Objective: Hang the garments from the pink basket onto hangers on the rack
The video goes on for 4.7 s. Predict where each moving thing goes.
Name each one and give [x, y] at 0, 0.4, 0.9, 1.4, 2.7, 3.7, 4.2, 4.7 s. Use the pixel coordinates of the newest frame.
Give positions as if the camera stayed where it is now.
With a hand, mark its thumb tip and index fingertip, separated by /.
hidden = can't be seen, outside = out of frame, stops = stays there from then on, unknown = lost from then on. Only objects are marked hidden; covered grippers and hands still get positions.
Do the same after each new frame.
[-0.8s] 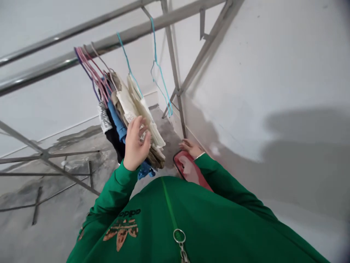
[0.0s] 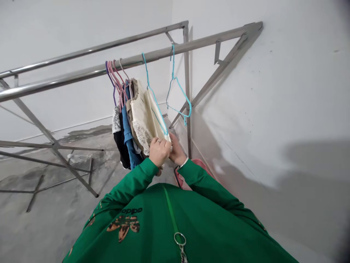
plain cream garment: [159, 126] [158, 135] [148, 140] [143, 138] [145, 146] [159, 165] [179, 173] [194, 179]
left hand: [167, 142]/[167, 146] [167, 145]/[167, 150] [165, 140]/[156, 141] [159, 144]/[165, 141] [150, 141]/[147, 140] [169, 153]/[168, 158] unknown
right hand: [162, 150]/[166, 136] [158, 145]/[157, 139] [157, 147]/[153, 145] [160, 150]/[155, 146] [144, 124]/[140, 125] unknown

